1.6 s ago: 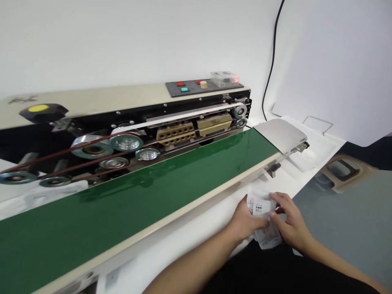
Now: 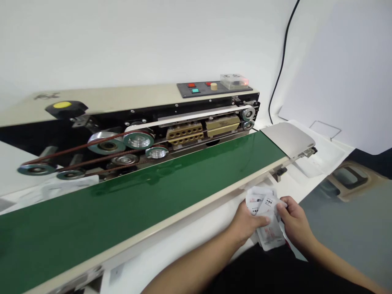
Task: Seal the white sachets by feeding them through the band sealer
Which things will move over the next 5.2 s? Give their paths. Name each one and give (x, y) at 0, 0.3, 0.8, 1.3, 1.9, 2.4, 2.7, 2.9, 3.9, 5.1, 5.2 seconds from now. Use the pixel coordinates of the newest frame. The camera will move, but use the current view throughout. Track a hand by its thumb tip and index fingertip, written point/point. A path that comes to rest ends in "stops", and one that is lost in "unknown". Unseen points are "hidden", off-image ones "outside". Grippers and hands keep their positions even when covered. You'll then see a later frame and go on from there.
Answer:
stack of white sachets: (265, 216) (267, 216) (266, 215) (267, 222) (268, 226) (267, 218) (268, 217) (267, 214) (267, 210) (266, 220) (268, 223)
white sachet: hidden hidden hidden hidden (273, 199) (303, 188) (316, 139) (280, 120) (251, 125) (216, 135) (216, 135)
right hand: (277, 202)/(279, 208) (282, 203)/(282, 207) (277, 202)/(278, 208) (279, 200)/(278, 205) (274, 195)/(275, 193) (299, 190)/(296, 193) (313, 143)/(313, 145) (282, 123)/(286, 125) (255, 125)/(257, 126) (272, 218)/(270, 209) (275, 211)/(272, 212)

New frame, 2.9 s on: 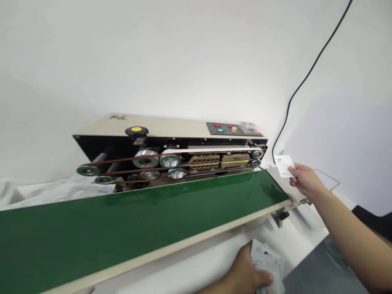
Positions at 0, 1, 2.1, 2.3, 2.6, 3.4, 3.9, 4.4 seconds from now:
stack of white sachets: (268, 265) (268, 259) (267, 272) (269, 277) (271, 279) (271, 276) (270, 280) (270, 281)
white sachet: (284, 166) (259, 165) (233, 170) stops
white sachet: hidden hidden hidden hidden hidden hidden (276, 250) (293, 246)
left hand: (271, 282)/(265, 249) (272, 284)/(267, 251) (273, 274)/(268, 252) (276, 275)/(268, 252) (278, 276)/(269, 252) (275, 276)/(269, 251) stops
right hand: (285, 167)/(288, 169) (261, 164)/(263, 166) (274, 271)/(272, 258) (278, 262)/(274, 263) (281, 258)/(279, 258) (281, 250)/(283, 256) (280, 250)/(285, 256) (296, 243)/(299, 250)

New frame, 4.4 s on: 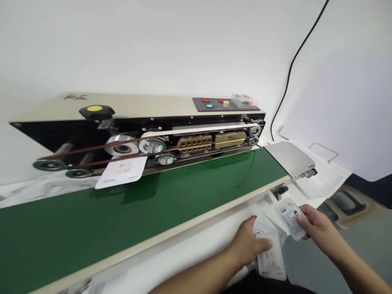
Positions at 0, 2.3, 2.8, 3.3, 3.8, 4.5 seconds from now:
stack of white sachets: (269, 249) (265, 232) (270, 250) (271, 252) (269, 249) (264, 230)
white sachet: (292, 218) (228, 148) stops
white sachet: hidden hidden hidden (270, 219) (313, 189) (265, 140)
right hand: (295, 216)/(297, 221) (276, 231)/(277, 230) (278, 224)/(280, 229) (275, 223)/(274, 214) (310, 187)/(308, 184) (268, 140)/(270, 142)

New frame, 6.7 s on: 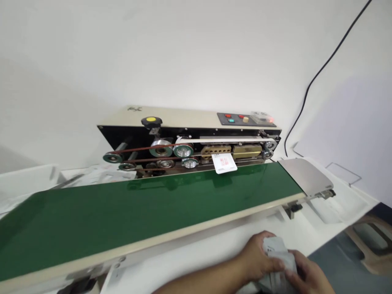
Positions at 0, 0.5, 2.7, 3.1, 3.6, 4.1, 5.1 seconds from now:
stack of white sachets: (279, 260) (277, 264) (274, 253) (274, 256) (278, 270) (277, 267) (276, 259)
white sachet: hidden (306, 254) (253, 160) stops
white sachet: hidden hidden hidden hidden (281, 260) (282, 254) (304, 155)
left hand: (289, 271)/(279, 242) (291, 267)/(279, 243) (285, 274)/(279, 244) (286, 278)/(279, 244) (288, 273)/(280, 246) (285, 271)/(282, 246) (278, 272)/(274, 244)
right hand: (285, 267)/(277, 257) (305, 241)/(305, 250) (278, 261)/(274, 248) (281, 255)/(280, 256) (286, 244)/(291, 257) (288, 246)/(288, 254) (303, 159)/(308, 151)

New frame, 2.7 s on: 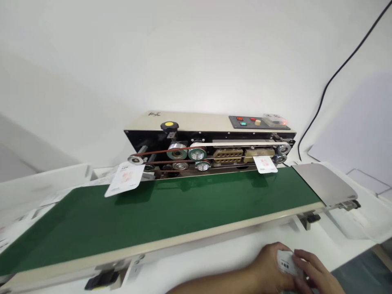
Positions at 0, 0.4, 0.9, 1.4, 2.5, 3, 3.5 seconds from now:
stack of white sachets: (289, 265) (288, 268) (294, 285) (292, 282) (291, 272) (291, 269) (290, 266)
white sachet: hidden hidden (295, 274) (296, 269) (322, 160) (296, 158) hidden
left hand: (301, 291)/(295, 255) outside/(294, 256) (306, 290)/(296, 258) (302, 286)/(297, 258) (294, 286)/(288, 254) (298, 290)/(289, 256) (297, 290)/(289, 256)
right hand: (294, 274)/(288, 259) (297, 268)/(296, 269) (302, 257)/(308, 271) (304, 259)/(305, 267) (321, 164)/(326, 156) (302, 161)/(302, 160) unknown

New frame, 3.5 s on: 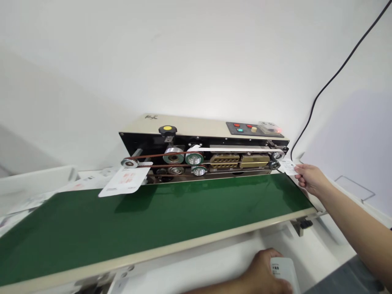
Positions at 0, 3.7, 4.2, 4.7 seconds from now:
stack of white sachets: (284, 275) (283, 287) stops

